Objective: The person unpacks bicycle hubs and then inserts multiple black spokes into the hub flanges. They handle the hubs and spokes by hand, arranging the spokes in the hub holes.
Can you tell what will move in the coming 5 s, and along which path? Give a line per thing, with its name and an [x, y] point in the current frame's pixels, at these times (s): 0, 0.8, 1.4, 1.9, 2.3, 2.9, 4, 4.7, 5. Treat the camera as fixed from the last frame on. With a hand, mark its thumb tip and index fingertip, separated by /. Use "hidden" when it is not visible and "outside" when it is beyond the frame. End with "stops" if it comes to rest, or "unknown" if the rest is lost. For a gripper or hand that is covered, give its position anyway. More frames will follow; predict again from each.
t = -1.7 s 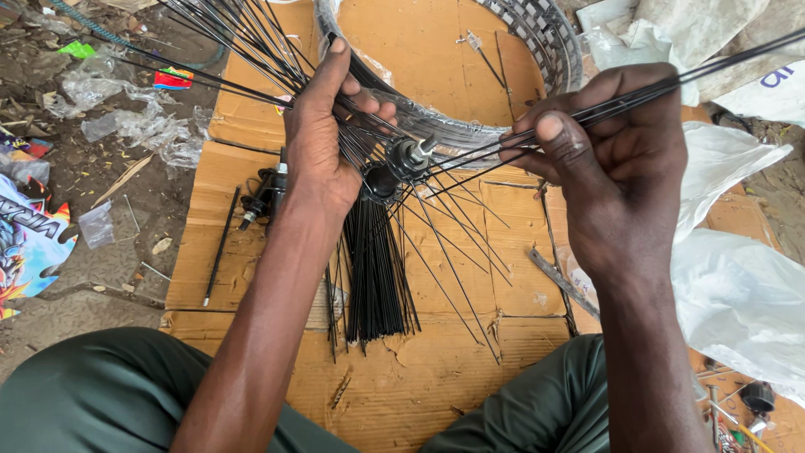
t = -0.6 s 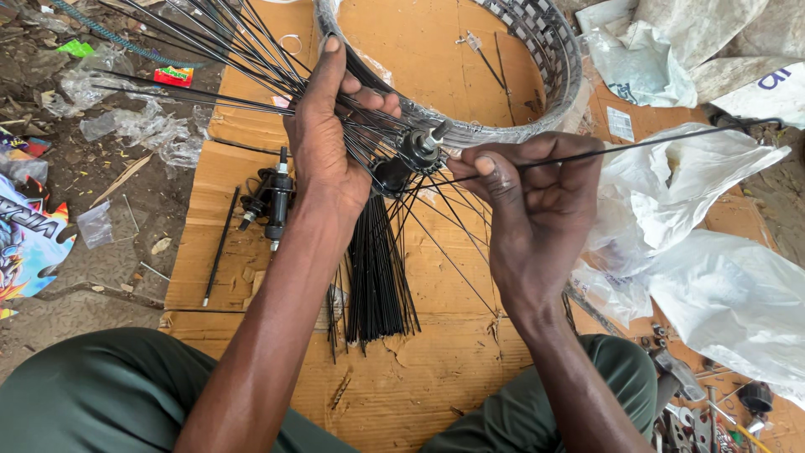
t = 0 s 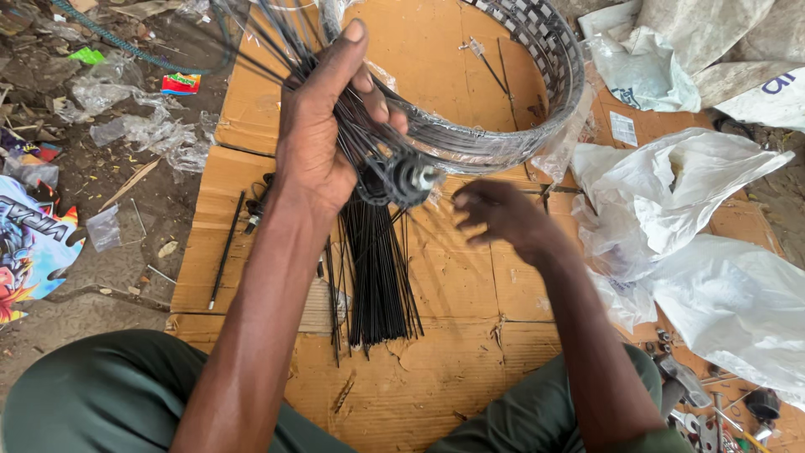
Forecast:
small bunch of black spokes: hidden [467, 240] [625, 125] [576, 125] [585, 128] [522, 177] [583, 156] [513, 162] [608, 163]
left hand: [356, 32]/[357, 75] [328, 29]/[335, 74] [352, 46]/[353, 87] [353, 57]/[355, 96] [350, 54]/[352, 93] [342, 52]/[347, 92] [355, 59]/[358, 96] [359, 60]/[363, 96] [370, 48]/[376, 87]
right hand: [461, 200]/[454, 199] [474, 207]/[475, 203] [559, 137]/[587, 102] [515, 134]/[543, 108] [525, 137]/[556, 115] [510, 164]/[508, 155] [520, 174]/[542, 156] [485, 207]/[488, 198] [543, 182]/[540, 180]

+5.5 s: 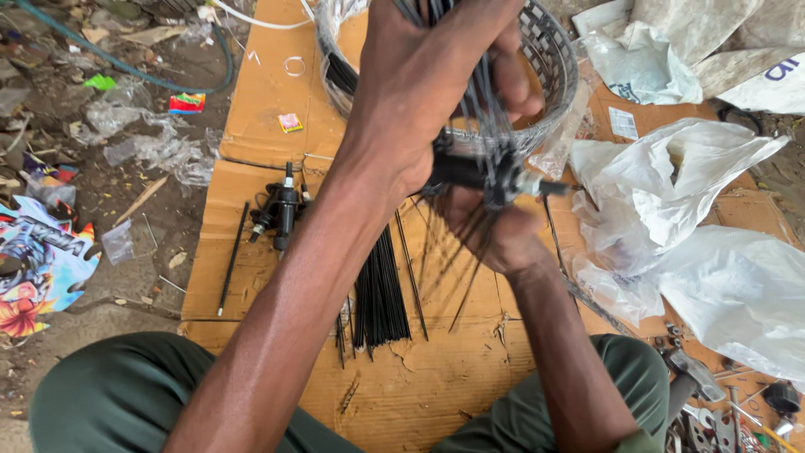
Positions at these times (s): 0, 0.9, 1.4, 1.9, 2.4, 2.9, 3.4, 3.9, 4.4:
black bicycle hub full of spokes: [465, 172] [398, 168] [393, 179] [265, 122] [167, 231] [149, 230] [156, 227] stops
black bicycle hub with silver axle: [264, 215] [264, 215] [264, 215] [264, 215] [264, 215] [264, 215] [264, 217] [266, 170] [325, 127]
thick bunch of black spokes: hidden hidden hidden hidden hidden hidden [393, 264] [421, 250] [474, 200]
left hand: outside/[509, 41] [464, 6]/[452, 50] [455, 44]/[458, 57] [312, 44]/[305, 65] [225, 173]/[200, 190] [217, 149]/[176, 114] [280, 195]/[263, 213] [281, 165]/[261, 174] [354, 131]/[357, 119]
right hand: [504, 203]/[446, 159] [363, 228]/[356, 216] [395, 209]/[341, 194] [227, 291]/[221, 295] [182, 368]/[177, 361] [349, 260]/[342, 249] [389, 229]/[395, 217] [412, 218]/[408, 217] [460, 194]/[465, 184]

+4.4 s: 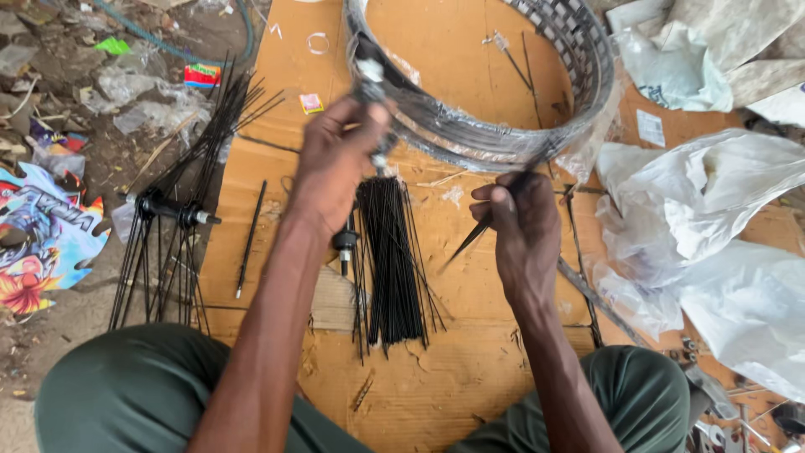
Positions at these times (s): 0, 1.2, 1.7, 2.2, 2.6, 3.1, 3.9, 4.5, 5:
black bicycle hub with silver axle: [374, 116] [439, 152] [444, 158] [440, 159] [442, 158] [446, 175] [444, 158] [444, 165] [446, 167]
thick bunch of black spokes: [506, 201] [678, 132] [697, 99] [693, 111] [685, 115] [602, 137] [682, 114] [685, 91] [687, 97]
left hand: [388, 119]/[391, 107] [435, 168]/[448, 131] [439, 168]/[453, 139] [436, 169]/[447, 142] [438, 169]/[450, 139] [445, 182]/[459, 153] [438, 163]/[451, 131] [436, 166]/[454, 140] [435, 156]/[458, 141]
right hand: [491, 195]/[497, 184] [598, 154]/[596, 144] [665, 87]/[696, 74] [647, 106]/[673, 101] [646, 108]/[667, 114] [576, 147]/[575, 141] [681, 82]/[699, 84] [628, 115]/[633, 100] [703, 75]/[719, 72]

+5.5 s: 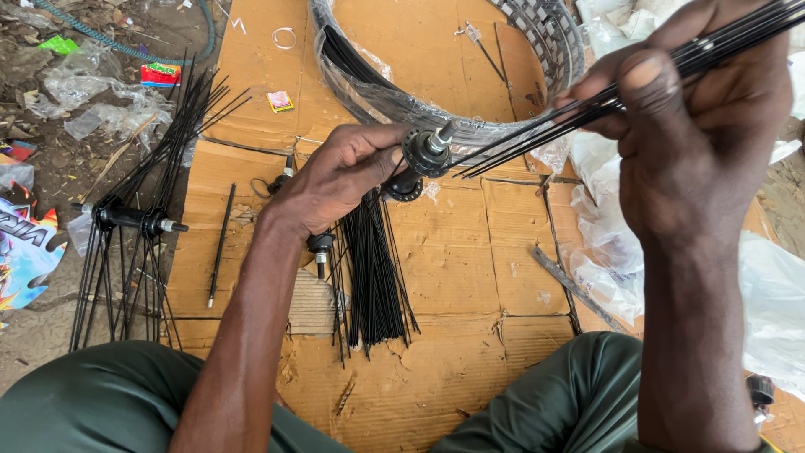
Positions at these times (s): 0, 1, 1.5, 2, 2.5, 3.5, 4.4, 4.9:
black bicycle hub with silver axle: [415, 166] [416, 144] [418, 143] [424, 143] [414, 123] [416, 119] [423, 122] [426, 122]
thick bunch of black spokes: [642, 83] [669, 68] [610, 73] [551, 84] [586, 84] [603, 75] [609, 74] [518, 105]
left hand: [411, 157]/[432, 147] [417, 154]/[417, 120] [422, 154]/[418, 120] [426, 157]/[422, 126] [416, 137]/[406, 100] [417, 130]/[409, 93] [423, 130]/[428, 94] [421, 125]/[431, 92]
right hand: [634, 65]/[647, 67] [663, 25]/[619, 46] [614, 34]/outside [515, 101]/[515, 74] [584, 76]/[608, 54] [597, 67]/[610, 45] [604, 54]/[623, 37] [510, 128]/[515, 107]

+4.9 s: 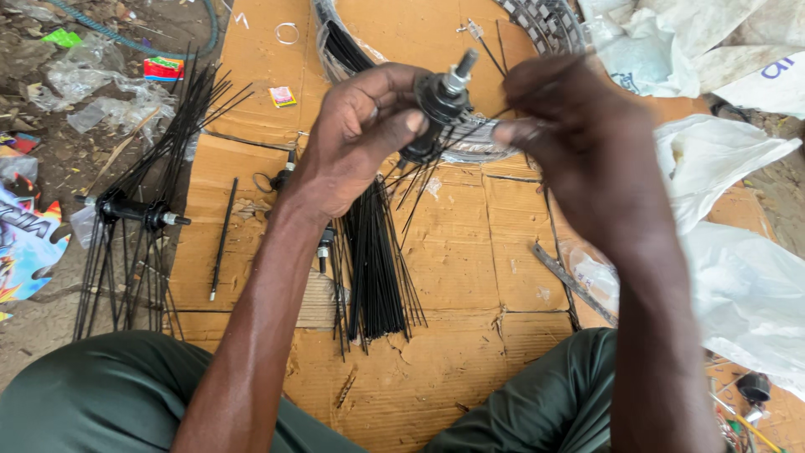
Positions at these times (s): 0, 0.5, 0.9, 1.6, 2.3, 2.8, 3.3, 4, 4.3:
black bicycle hub with silver axle: [430, 120] [419, 115] [412, 118] [417, 119] [419, 123] [427, 123] [462, 127] [396, 124] [383, 125]
pair of black spokes: hidden [406, 264] [451, 251] [634, 93] [608, 81] [599, 53] hidden hidden hidden
left hand: [426, 122]/[436, 90] [406, 110]/[426, 83] [398, 115]/[426, 93] [404, 114]/[430, 88] [407, 117]/[435, 93] [418, 117]/[440, 95] [451, 134]/[486, 103] [387, 109]/[409, 99] [396, 149]/[381, 120]
right hand: [514, 127]/[520, 105] [397, 230]/[402, 223] [447, 219]/[444, 202] [634, 74]/[666, 55] [577, 69]/[595, 65] [507, 111]/[523, 67] [386, 233]/[392, 160] [447, 254]/[425, 239] [463, 241]/[469, 215]

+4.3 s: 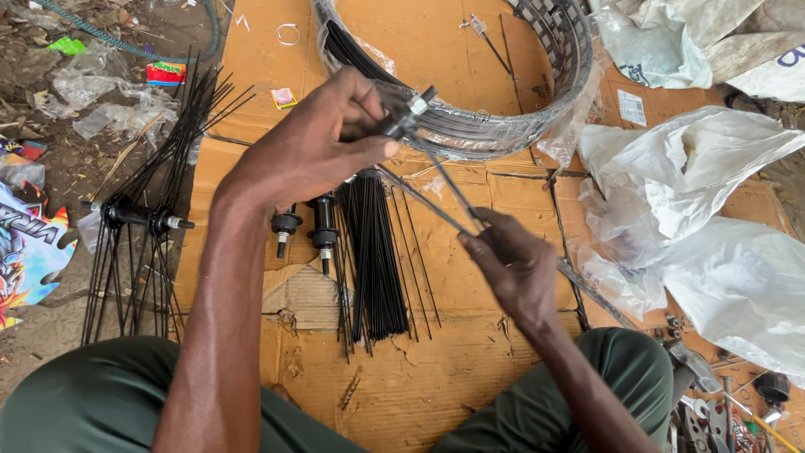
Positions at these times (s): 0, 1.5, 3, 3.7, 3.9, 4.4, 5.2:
black bicycle hub with silver axle: [384, 126] [393, 113] [421, 126] [424, 126] [423, 130] [430, 142] [423, 127]
small bunch of black spokes: hidden [516, 195] [652, 83] [672, 77] [671, 84] [594, 104] [640, 75]
left hand: [397, 150]/[381, 121] [397, 134]/[416, 85] [428, 142]/[443, 102] [430, 138]/[444, 108] [429, 142]/[439, 111] [436, 157]/[445, 123] [420, 137]/[427, 106]
right hand: [466, 241]/[472, 214] [493, 214]/[487, 193] [604, 79]/[613, 77] [652, 73]/[662, 69] [644, 74]/[666, 63] [544, 129]/[549, 120] [646, 77]/[679, 64]

